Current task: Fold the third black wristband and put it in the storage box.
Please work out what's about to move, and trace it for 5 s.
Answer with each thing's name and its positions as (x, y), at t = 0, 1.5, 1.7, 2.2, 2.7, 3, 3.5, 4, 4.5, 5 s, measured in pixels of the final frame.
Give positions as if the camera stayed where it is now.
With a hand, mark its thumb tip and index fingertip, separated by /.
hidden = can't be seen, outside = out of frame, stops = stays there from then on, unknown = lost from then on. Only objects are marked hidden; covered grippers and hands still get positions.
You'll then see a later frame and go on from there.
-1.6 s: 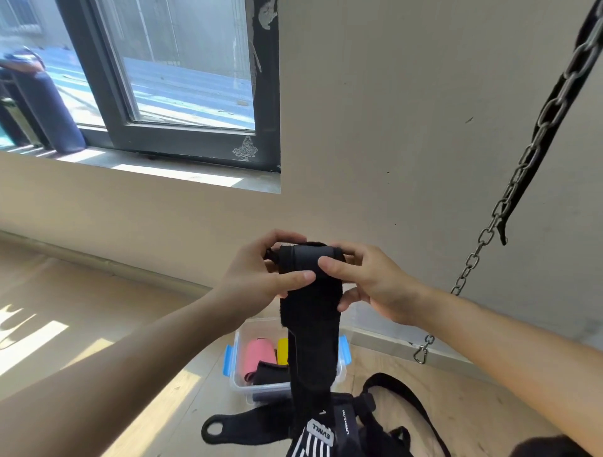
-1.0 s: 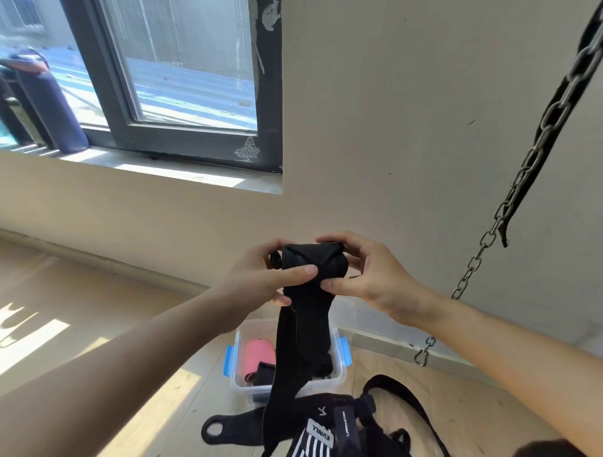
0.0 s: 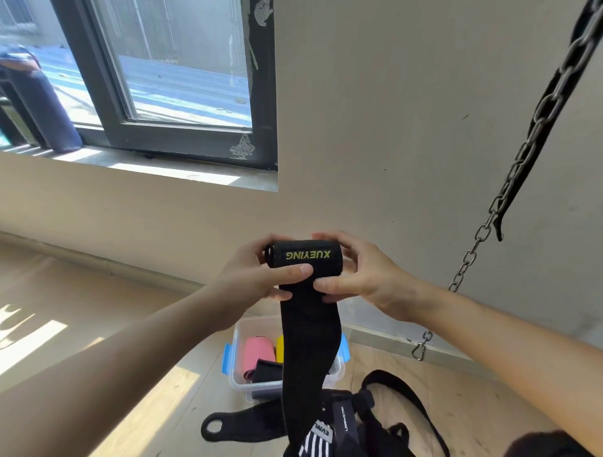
black wristband with yellow lettering: (309, 297) (308, 289) (309, 289) (307, 285) (311, 287) (310, 280) (311, 276) (298, 314) (311, 345) (313, 369)
left hand: (309, 270)/(303, 250) (308, 275)/(307, 247) (307, 255)/(311, 254) (307, 284)/(301, 245) (306, 255)/(311, 257) (304, 270)/(303, 249) (294, 262)/(303, 274) (298, 317)/(295, 306) (307, 356)/(306, 338) (309, 361)/(313, 355)
right hand: (315, 284)/(310, 241) (321, 267)/(313, 245) (321, 274)/(318, 236) (325, 246)/(308, 255) (323, 283)/(317, 245) (319, 266)/(308, 254) (325, 283)/(316, 251) (314, 328)/(303, 286) (333, 373)/(333, 341) (336, 376)/(334, 342)

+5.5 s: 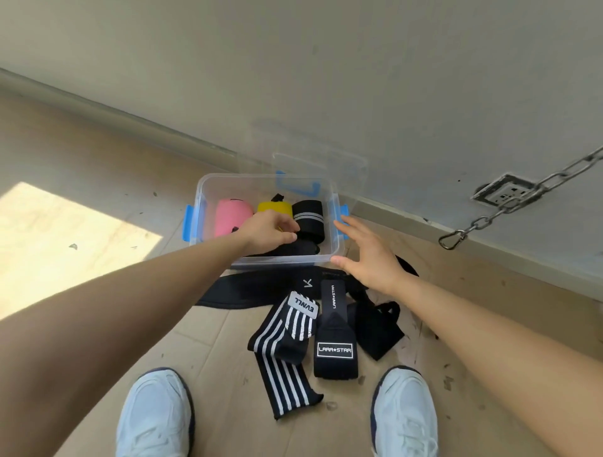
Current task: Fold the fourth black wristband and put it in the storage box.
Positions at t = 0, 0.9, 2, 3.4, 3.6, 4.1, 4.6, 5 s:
black wristband with white stripes: (285, 349) (284, 365) hidden hidden hidden hidden hidden hidden
black LARA STAR wristband: (339, 341) (344, 378) hidden hidden hidden hidden hidden hidden
left hand: (295, 235)/(297, 231) (302, 328)/(299, 309) (318, 118)/(313, 122) (328, 201)/(289, 238) (290, 235)/(255, 244) (351, 270)/(423, 209) (406, 329)/(405, 250) (292, 297)/(302, 286)
right hand: (332, 258)/(335, 219) (326, 329)/(331, 335) (534, 189)/(483, 205) (520, 64)/(429, 81) (542, 54)/(486, 77) (579, 177)/(503, 196) outside/(571, 218) (540, 181)/(541, 199)

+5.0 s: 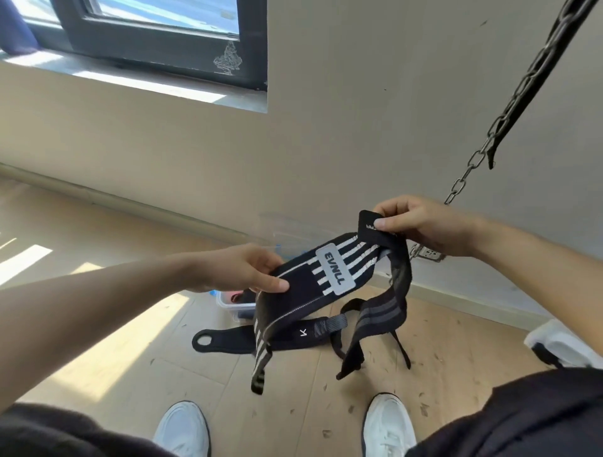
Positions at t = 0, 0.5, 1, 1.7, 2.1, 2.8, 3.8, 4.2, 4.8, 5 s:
black wristband with white stripes: (301, 287) (251, 290) (284, 303) (280, 305) (275, 301) (271, 297) (294, 248) (320, 242) (306, 259) (321, 255)
black LARA STAR wristband: (388, 297) (420, 284) (358, 305) (352, 313) (344, 307) (340, 307) (333, 325) (343, 327) (334, 343) (337, 344)
left hand: (288, 286)/(292, 287) (261, 270)/(268, 271) (289, 278)/(303, 280) (302, 283)/(311, 279) (290, 279)/(306, 277) (300, 281)/(295, 275) (294, 225)/(307, 216) (285, 252)/(288, 256) (298, 205)/(289, 215) (309, 225)/(303, 190)
right hand: (370, 230)/(374, 237) (391, 218)/(397, 225) (321, 276)/(332, 281) (303, 284)/(318, 280) (315, 285)/(311, 267) (312, 286)/(314, 281) (317, 233)/(314, 227) (349, 199)/(342, 219) (320, 229)/(318, 219) (323, 209)/(312, 220)

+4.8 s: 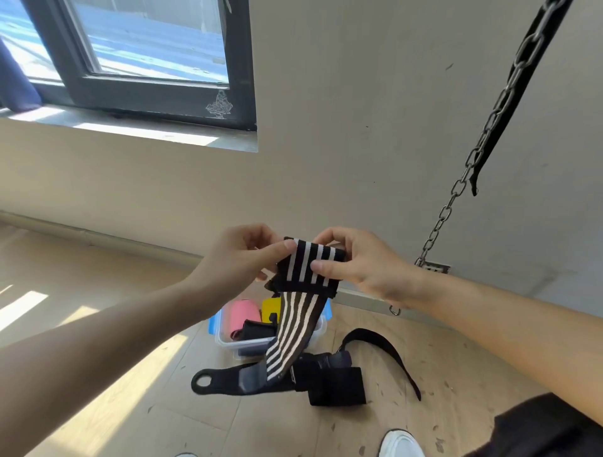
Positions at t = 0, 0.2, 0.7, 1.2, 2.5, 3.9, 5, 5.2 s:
black wristband with white stripes: (301, 297) (316, 292) (296, 304) (309, 289) (287, 292) (293, 268) stops
black LARA STAR wristband: (334, 384) (337, 386) (330, 385) (334, 384) (333, 387) (329, 366) (328, 355) (328, 354)
left hand: (291, 244)/(282, 254) (302, 264)/(294, 229) (296, 249)/(292, 254) (286, 235)/(297, 235) (278, 235)/(282, 223) (276, 215)/(283, 229) (280, 225)/(285, 233) (281, 243)/(282, 226)
right hand: (313, 266)/(311, 255) (314, 246)/(305, 256) (310, 240)/(301, 252) (312, 239)/(299, 228) (303, 208)/(291, 221) (303, 218)/(293, 212) (300, 233)/(289, 211) (298, 239)/(293, 204)

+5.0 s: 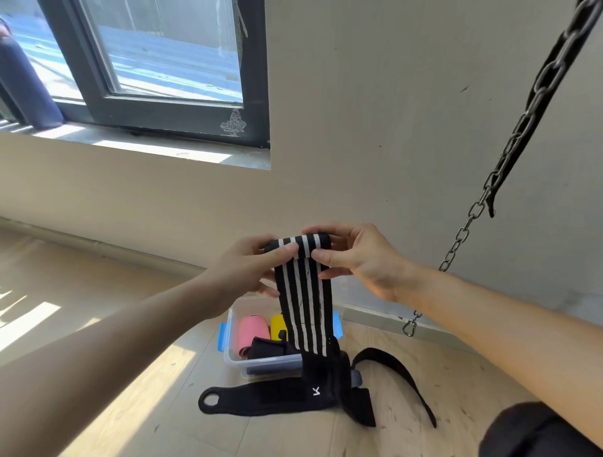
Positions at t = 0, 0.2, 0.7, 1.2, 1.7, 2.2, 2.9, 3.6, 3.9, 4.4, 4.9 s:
black wristband with white stripes: (305, 292) (305, 293) (311, 283) (307, 282) (303, 275) (306, 276) (300, 266) (287, 251) (284, 246) (283, 241) hidden
black LARA STAR wristband: (344, 384) (343, 383) (344, 375) (339, 368) (335, 362) (327, 360) (325, 336) (315, 323) (297, 315) stops
left hand: (294, 247)/(299, 255) (295, 265)/(296, 248) (306, 247)/(306, 256) (294, 247)/(298, 246) (294, 257)/(295, 238) (299, 256)/(299, 248) (296, 245)/(302, 252) (296, 265)/(295, 226) (292, 238)/(305, 239) (297, 260)/(297, 226) (295, 252)/(307, 246)
right hand: (315, 255)/(304, 233) (312, 261)/(307, 225) (317, 241)/(309, 235) (319, 250)/(309, 238) (316, 250)/(310, 237) (314, 263)/(306, 239) (320, 261)/(309, 234) (318, 247)/(307, 231) (317, 259)/(311, 223) (314, 241)/(302, 236) (311, 265)/(306, 228)

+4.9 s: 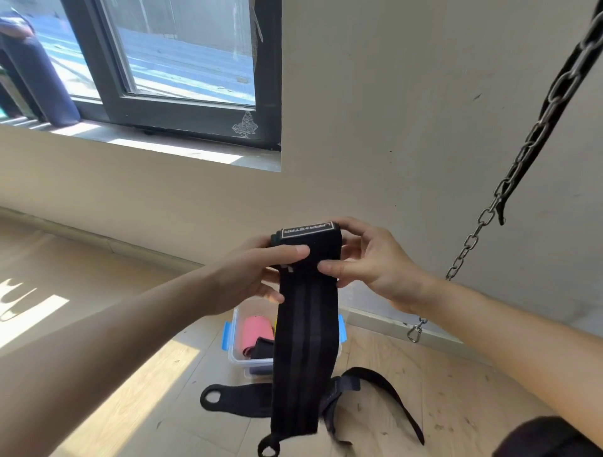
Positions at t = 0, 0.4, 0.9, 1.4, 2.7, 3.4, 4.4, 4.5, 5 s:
black LARA STAR wristband: (307, 311) (307, 307) (309, 298) (308, 289) (309, 283) (306, 284) (315, 274) stops
left hand: (306, 253)/(317, 248) (309, 265)/(308, 237) (312, 269)/(314, 243) (308, 257)/(312, 242) (308, 274)/(307, 232) (309, 250)/(314, 249) (311, 262)/(315, 252) (308, 270)/(312, 250) (311, 291)/(310, 250)
right hand: (320, 267)/(316, 230) (323, 257)/(314, 232) (326, 255)/(314, 231) (324, 277)/(316, 226) (327, 242)/(313, 250) (324, 277)/(316, 231) (324, 282)/(315, 236) (327, 278)/(315, 235) (322, 268)/(316, 249)

